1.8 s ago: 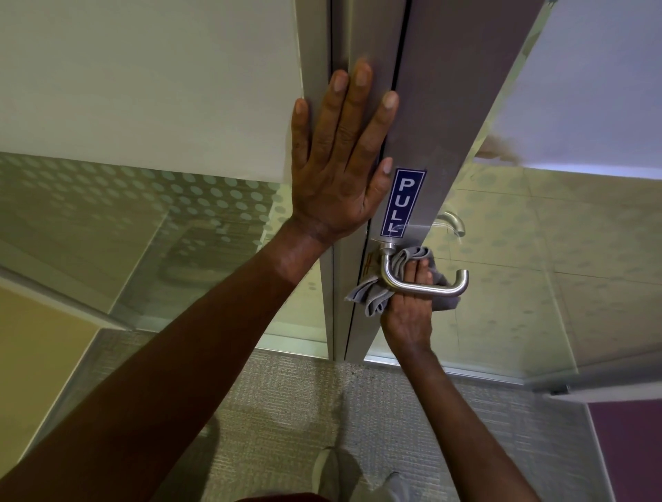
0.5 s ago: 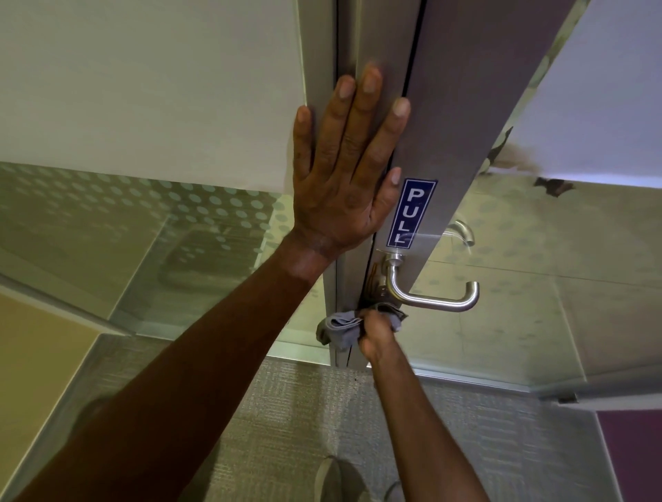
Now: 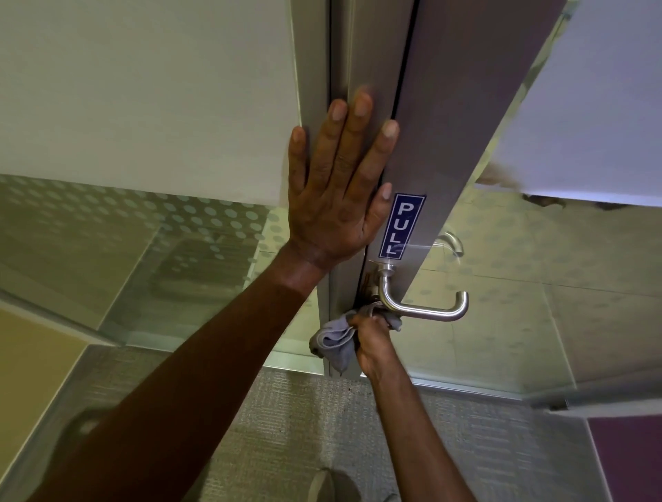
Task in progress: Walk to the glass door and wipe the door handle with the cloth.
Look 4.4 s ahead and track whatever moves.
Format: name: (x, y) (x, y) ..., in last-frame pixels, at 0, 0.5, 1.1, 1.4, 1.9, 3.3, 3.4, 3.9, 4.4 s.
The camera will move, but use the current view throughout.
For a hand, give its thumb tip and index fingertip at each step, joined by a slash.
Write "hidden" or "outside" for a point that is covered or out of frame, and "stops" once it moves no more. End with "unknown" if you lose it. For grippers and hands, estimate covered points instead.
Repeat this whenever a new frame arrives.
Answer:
folded grey cloth: (345, 335) (351, 350) (353, 347) (355, 331) (365, 323) (360, 310) (358, 308) (358, 293) (355, 312)
right hand: (347, 323)/(348, 314) (351, 339)/(348, 333) (351, 340)/(346, 331) (346, 340)/(341, 333) (342, 337)/(352, 327) (334, 320)/(363, 291) (335, 323)/(366, 289) (330, 303)/(342, 282) (332, 334)/(340, 328)

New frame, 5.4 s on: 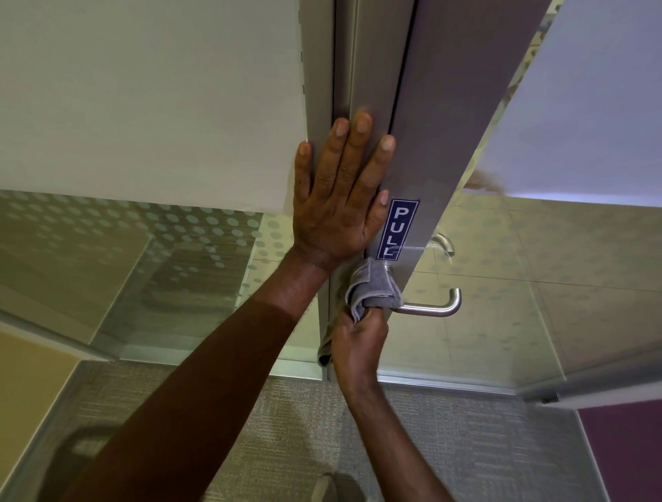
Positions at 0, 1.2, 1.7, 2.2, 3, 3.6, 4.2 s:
folded grey cloth: (368, 292) (352, 307) (356, 315) (387, 340) (375, 316) (359, 336) (337, 301)
right hand: (345, 316)/(346, 310) (352, 328)/(361, 293) (363, 339)/(369, 305) (388, 361)/(391, 343) (375, 340)/(374, 300) (351, 366)/(369, 315) (339, 343)/(343, 296)

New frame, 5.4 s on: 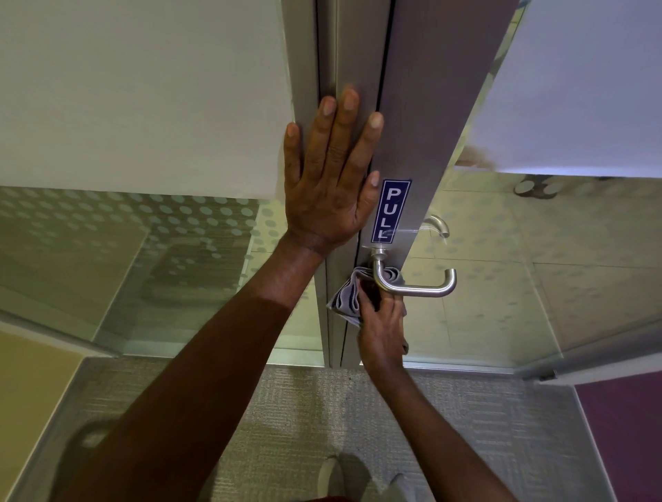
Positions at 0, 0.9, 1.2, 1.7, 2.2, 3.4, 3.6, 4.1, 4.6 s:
folded grey cloth: (360, 296) (383, 294) (368, 314) (343, 332) (349, 311) (378, 303) (372, 307) (358, 359) (387, 375)
left hand: (371, 167)/(360, 112) (370, 168)/(363, 111) (372, 168)/(365, 112) (374, 170)/(367, 115) (373, 168)/(368, 111) (367, 163)/(360, 115) (367, 163)/(360, 114) (369, 164)/(362, 109) (361, 258)/(354, 213)
right hand: (370, 330)/(367, 283) (368, 323)/(387, 292) (349, 326)/(353, 309) (354, 325)/(349, 319) (340, 326)/(336, 317) (362, 327)/(388, 289) (353, 324)/(355, 308) (360, 363)/(350, 329) (411, 364)/(391, 336)

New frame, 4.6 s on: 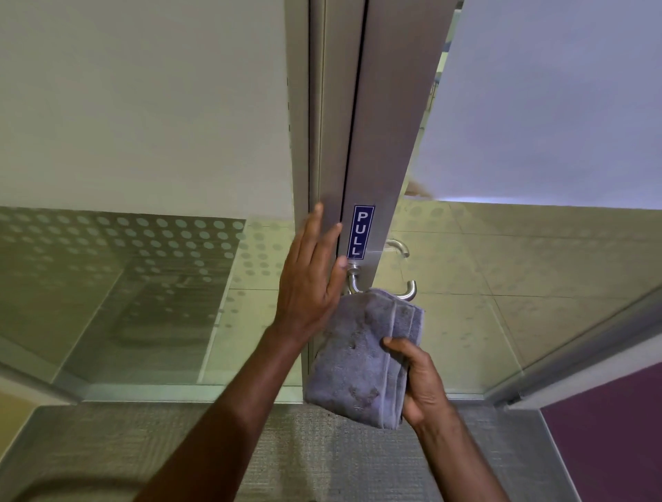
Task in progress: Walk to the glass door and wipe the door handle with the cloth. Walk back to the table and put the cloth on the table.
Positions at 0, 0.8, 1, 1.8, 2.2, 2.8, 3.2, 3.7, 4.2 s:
folded grey cloth: (362, 358) (362, 394) (360, 416) outside outside hidden hidden hidden hidden
left hand: (340, 259)/(333, 227) (334, 372)/(338, 370) (328, 395)/(332, 395) outside unknown
right hand: (380, 345)/(364, 328) (391, 372)/(384, 357) (380, 411)/(401, 359) outside outside unknown

